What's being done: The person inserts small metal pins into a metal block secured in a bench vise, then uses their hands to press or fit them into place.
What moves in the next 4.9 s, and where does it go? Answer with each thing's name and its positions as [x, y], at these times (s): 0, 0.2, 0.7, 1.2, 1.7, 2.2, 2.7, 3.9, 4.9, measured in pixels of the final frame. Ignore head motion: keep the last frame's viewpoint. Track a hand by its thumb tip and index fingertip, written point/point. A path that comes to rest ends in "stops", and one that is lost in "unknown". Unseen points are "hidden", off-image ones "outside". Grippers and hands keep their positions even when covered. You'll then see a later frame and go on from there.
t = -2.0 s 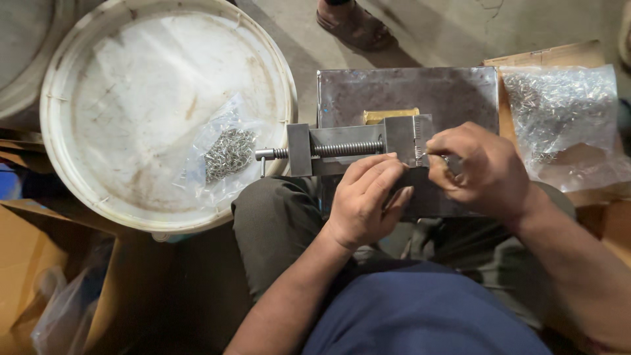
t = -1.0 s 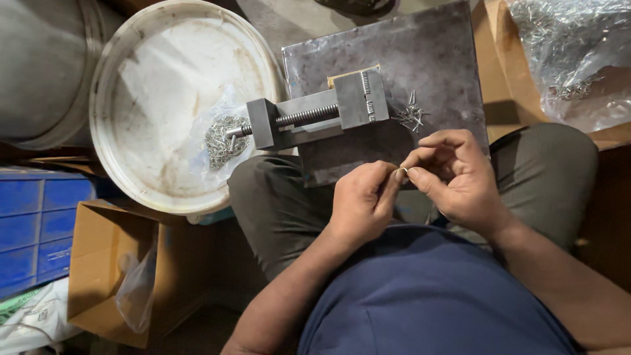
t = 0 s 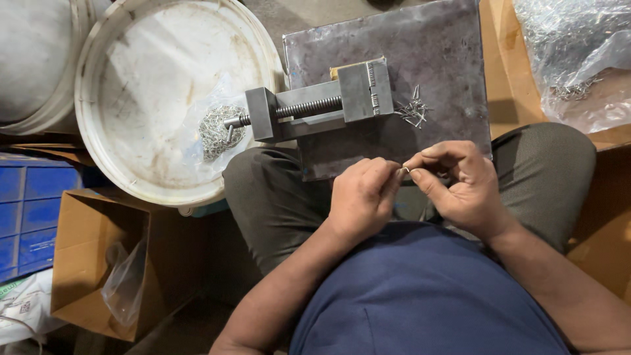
left hand: [402, 173]/[396, 172] [403, 172]/[398, 168] [401, 174]/[398, 168] [403, 177]/[405, 176] [392, 174]/[398, 190] [390, 174]/[396, 187] [389, 181]/[397, 184] [392, 183]/[394, 182] [224, 211]/[218, 214]
right hand: [418, 174]/[432, 152] [417, 173]/[431, 152] [413, 173]/[429, 156] [413, 177]/[429, 159] [407, 180]/[421, 161] [408, 179]/[424, 159] [407, 178]/[426, 155] [411, 182]/[415, 158] [433, 128]/[435, 117]

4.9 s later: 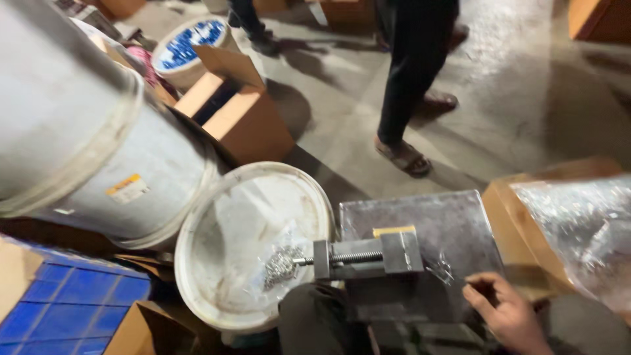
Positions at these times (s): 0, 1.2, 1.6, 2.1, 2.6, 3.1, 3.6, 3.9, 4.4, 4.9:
small metal pin: hidden hidden [434, 305] [423, 304] [410, 264] [404, 260] hidden hidden hidden hidden
left hand: [266, 345]/[260, 348] [423, 322]/[416, 315] [430, 309]/[431, 296] [418, 303]/[424, 315] [425, 316]/[426, 313] [423, 324]/[422, 319] [379, 297]/[375, 306] [386, 299]/[381, 306] [392, 306]/[385, 306] [414, 318]/[413, 307]
right hand: [464, 287]/[465, 277] [443, 290]/[448, 286] [446, 303]/[446, 311] [430, 310]/[433, 303] [419, 268]/[420, 261] [414, 266]/[411, 258] [406, 302]/[407, 292] [399, 301]/[399, 288] [420, 334]/[410, 320] [427, 312]/[427, 309]

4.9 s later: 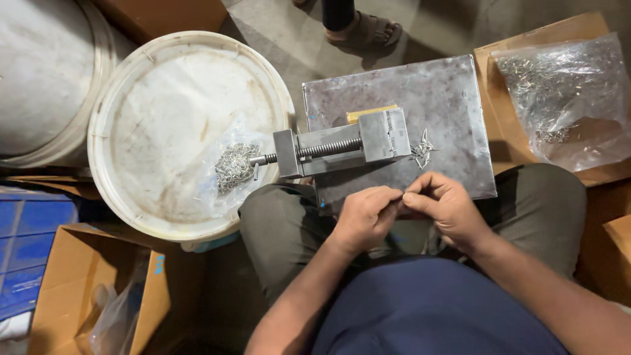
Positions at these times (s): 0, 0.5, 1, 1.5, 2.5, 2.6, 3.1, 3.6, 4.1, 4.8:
small metal pin: [402, 196] [403, 192] [396, 154] hidden hidden hidden hidden hidden hidden hidden
small metal pin: hidden hidden hidden hidden [426, 170] [426, 170] [421, 172] [421, 172] [424, 170] [400, 156]
left hand: [402, 205]/[401, 195] [397, 200]/[399, 191] [401, 204]/[398, 184] [397, 196]/[387, 177] [392, 152]/[379, 139] [392, 152]/[378, 138] [393, 150]/[380, 134] [395, 148]/[385, 127] [392, 149]/[387, 132] [369, 153]/[360, 132]
right hand: [410, 197]/[410, 194] [413, 188]/[416, 181] [403, 164]/[406, 157] [418, 163]/[426, 159] [434, 173]/[437, 166] [433, 174]/[436, 167] [428, 177]/[431, 170] [427, 178]/[431, 171] [432, 173]/[435, 166] [407, 159]/[410, 152]

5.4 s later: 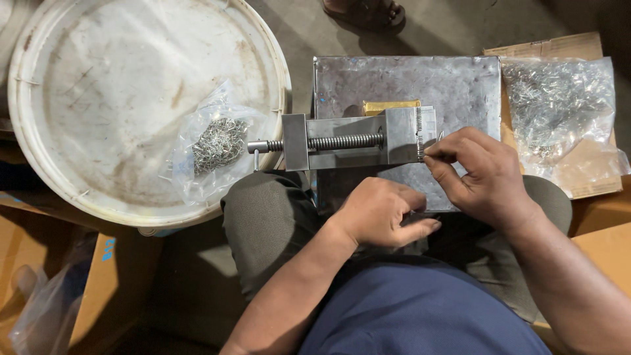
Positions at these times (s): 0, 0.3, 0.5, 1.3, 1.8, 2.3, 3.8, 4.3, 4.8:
left hand: [436, 227]/[411, 216] [431, 219]/[423, 194] [432, 215]/[424, 189] [417, 198]/[411, 188] [401, 185]/[398, 168] [407, 187]/[405, 179] unknown
right hand: [429, 160]/[435, 152] [427, 159]/[429, 150] [428, 159]/[430, 149] [446, 174]/[450, 165] [424, 171]/[430, 166] [414, 181]/[418, 171] [424, 177]/[428, 170] unknown

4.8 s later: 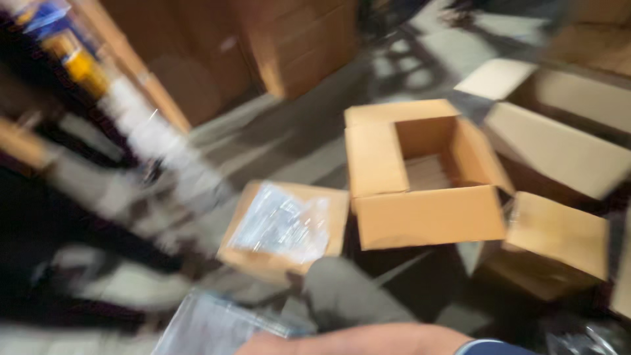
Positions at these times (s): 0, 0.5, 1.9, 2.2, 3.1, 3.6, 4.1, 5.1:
left hand: [255, 327]/[246, 321] outside outside outside outside outside outside outside
right hand: outside outside outside outside [239, 352]/[238, 346] [253, 348]/[258, 353] outside outside

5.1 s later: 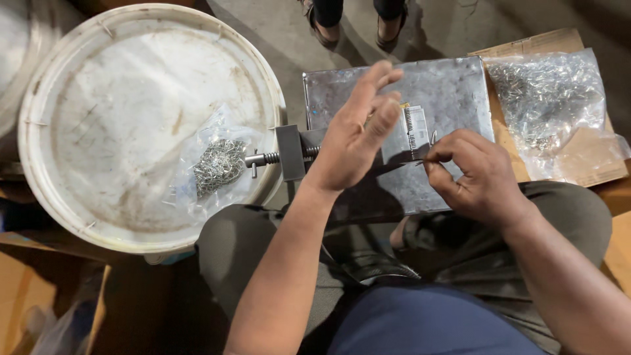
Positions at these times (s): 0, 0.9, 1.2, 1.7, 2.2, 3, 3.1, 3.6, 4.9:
left hand: [392, 108]/[389, 65] [385, 86]/[393, 53] [389, 87]/[393, 52] [392, 90]/[395, 54] [391, 91]/[395, 54] [390, 91]/[393, 57] [387, 90]/[393, 58] [402, 101]/[393, 62] [413, 158]/[413, 144]
right hand: [431, 165]/[434, 159] [427, 161]/[430, 154] [428, 162]/[429, 157] [425, 162]/[428, 155] [427, 160]/[429, 154] [412, 190]/[426, 195] [413, 190]/[426, 194] [414, 192]/[421, 188] [465, 160]/[471, 155]

